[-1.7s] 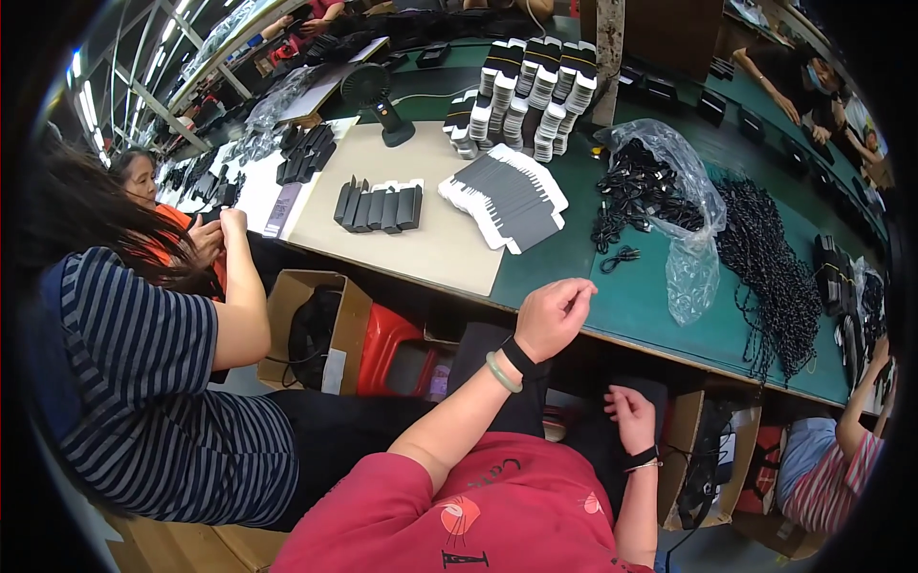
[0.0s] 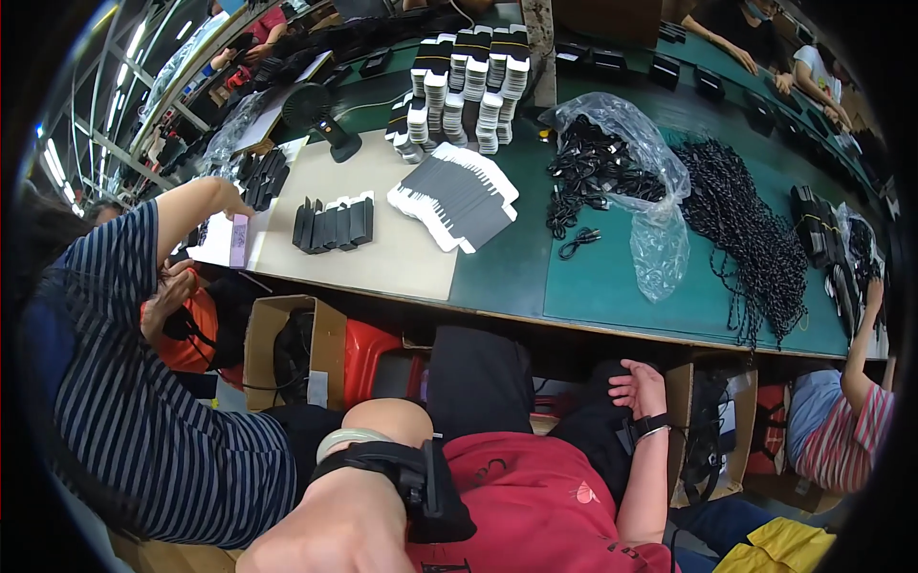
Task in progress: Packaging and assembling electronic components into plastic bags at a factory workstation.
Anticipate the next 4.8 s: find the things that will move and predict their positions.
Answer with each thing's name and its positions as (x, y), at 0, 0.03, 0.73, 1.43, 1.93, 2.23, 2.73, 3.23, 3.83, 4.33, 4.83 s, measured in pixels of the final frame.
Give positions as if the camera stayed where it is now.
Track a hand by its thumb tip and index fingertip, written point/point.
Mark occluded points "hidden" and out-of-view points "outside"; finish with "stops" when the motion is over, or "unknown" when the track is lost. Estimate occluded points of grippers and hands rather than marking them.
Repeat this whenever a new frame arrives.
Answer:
left hand: outside outside (373, 219)/(360, 193) (533, 309)/(561, 255) (491, 301)/(522, 259) (498, 307)/(531, 274) (415, 284)/(436, 262) (563, 453)/(573, 431) (583, 496)/(582, 490) (561, 453)/(567, 442) (334, 140)/(310, 145)
right hand: (637, 364)/(624, 362) (636, 365)/(623, 362) (540, 361)/(527, 388) (581, 319)/(567, 317) (652, 317)/(648, 306) (668, 348)/(661, 340) (642, 441)/(626, 443) (609, 449)/(599, 457) (666, 415)/(654, 423) (630, 448)/(626, 466) (617, 422)/(624, 439)

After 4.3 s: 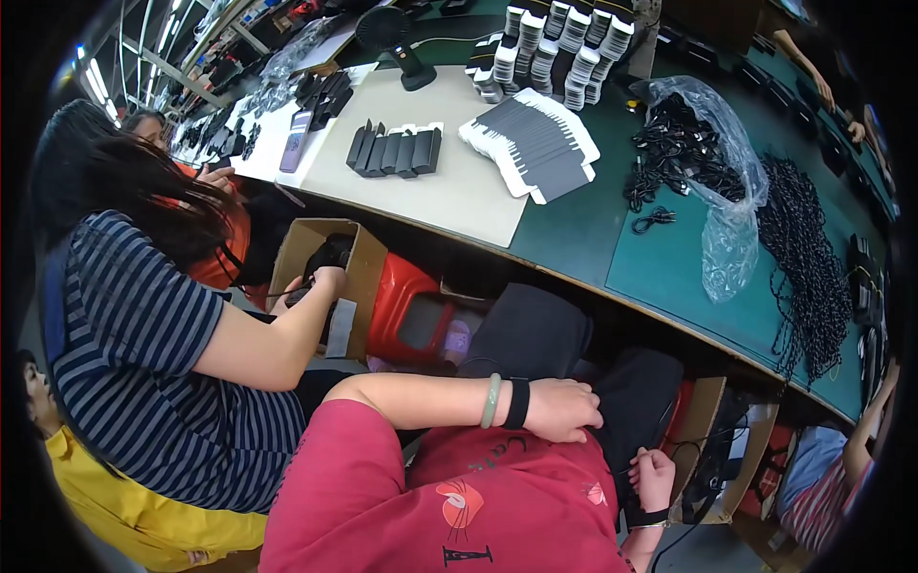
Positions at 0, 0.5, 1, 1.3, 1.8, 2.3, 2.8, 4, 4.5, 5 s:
small black desk fan: (393, 43) (393, 43) (396, 49) (384, 27) (417, 0) outside outside (423, 2) stops
left hand: (584, 436)/(592, 426) (409, 67)/(381, 70) (425, 59)/(401, 60) (413, 40)/(400, 42) (445, 27)/(433, 24) (456, 25)/(442, 23) (461, 23)/(445, 19) (460, 25)/(445, 23) stops
right hand: (645, 447)/(637, 465) (641, 417)/(642, 437) (637, 411)/(637, 431) (637, 408)/(637, 428) stops

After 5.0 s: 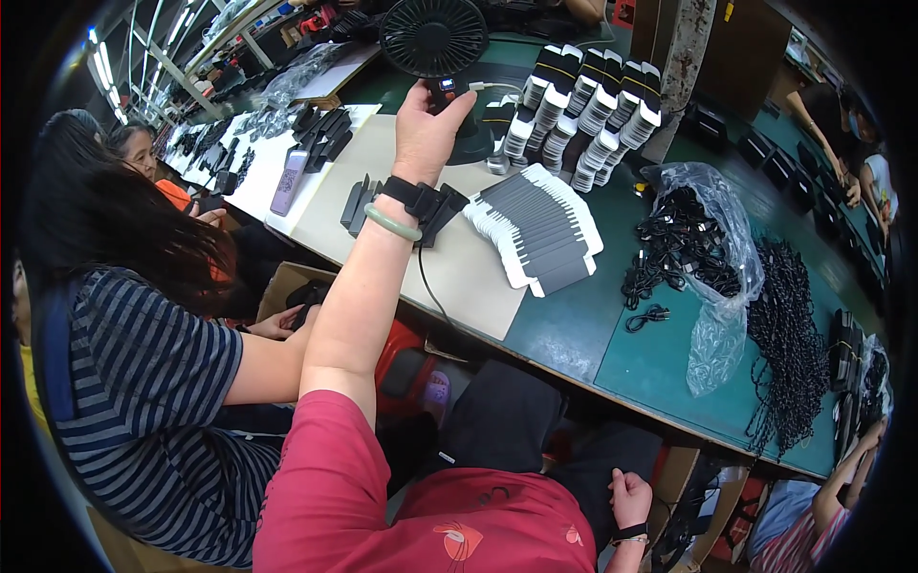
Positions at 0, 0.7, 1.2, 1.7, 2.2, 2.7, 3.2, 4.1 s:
small black desk fan: (438, 60) (438, 64) (434, 68) (422, 73) (412, 78) (404, 98) stops

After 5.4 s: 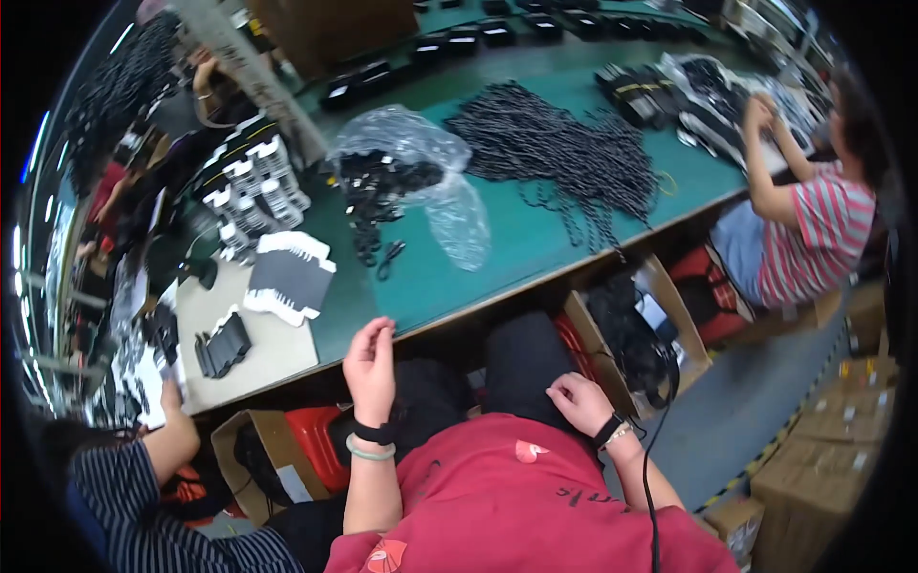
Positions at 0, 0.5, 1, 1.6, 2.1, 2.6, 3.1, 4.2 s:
long thick black cable: (650, 447) (650, 447) (650, 447) (739, 449) (738, 453) (766, 355) (775, 359) (780, 361)
left hand: (385, 331)/(386, 319) (393, 337)/(395, 323) (633, 483)/(672, 459) (727, 526)/(751, 507) (724, 530)/(748, 513) (646, 360)/(646, 327) (605, 302)/(604, 300) (642, 353)/(636, 344)
right hand: (553, 393)/(558, 394) (560, 406)/(563, 405) (550, 413)/(550, 410) (523, 402)/(521, 399) (696, 358)/(685, 358) (763, 345)/(747, 330) (774, 348)/(762, 335) (774, 347)/(761, 336)

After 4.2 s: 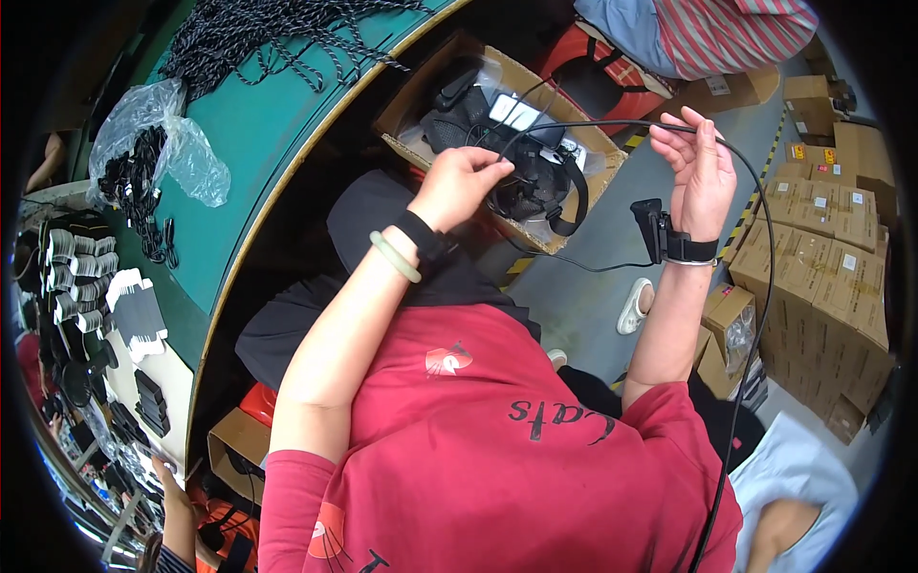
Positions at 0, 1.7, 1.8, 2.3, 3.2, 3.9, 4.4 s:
long thick black cable: (726, 145) (710, 156) (707, 162) (702, 164) (695, 165) (702, 158) (700, 182)
left hand: (508, 173)/(499, 162) (508, 189)/(508, 175) (506, 190)/(509, 172) (503, 171)/(512, 154) (468, 153)/(469, 136) (447, 163)/(442, 144) (518, 172)/(516, 150)
right hand: (709, 124)/(682, 110) (693, 132)/(673, 116) (682, 132)/(661, 117) (678, 138)/(654, 124) (669, 135)/(645, 119) (685, 135)/(665, 126) (682, 156)/(658, 153)

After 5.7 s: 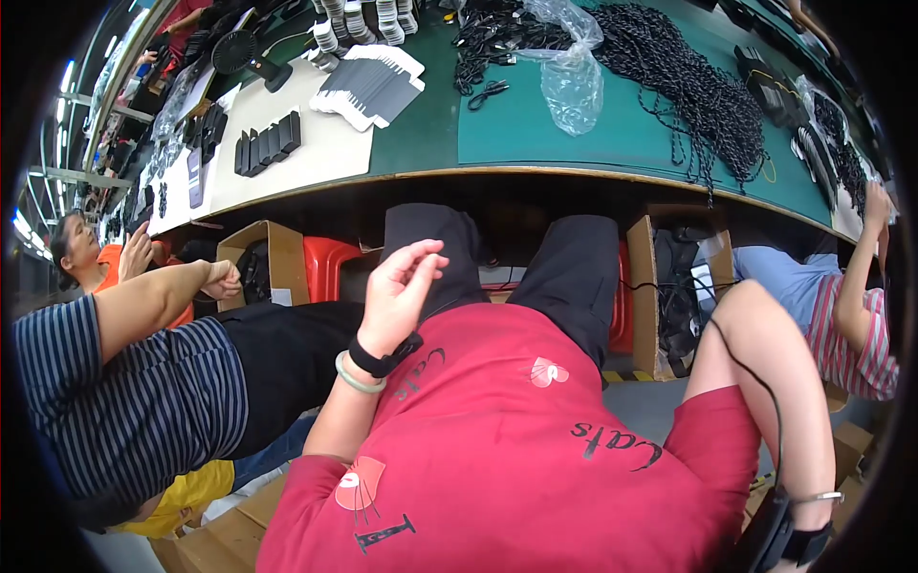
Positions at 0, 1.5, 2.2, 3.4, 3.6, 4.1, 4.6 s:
left hand: (425, 262)/(431, 245) (96, 272)/(114, 297) (363, 238)/(371, 233) (406, 398)/(406, 398) (412, 408)/(415, 407) (425, 342)/(435, 343) (417, 314)/(428, 323)
right hand: outside (478, 232)/(485, 256) (603, 215)/(595, 223) (507, 310)/(508, 308) (501, 313)/(501, 306) (510, 257)/(511, 252) (477, 229)/(479, 226)

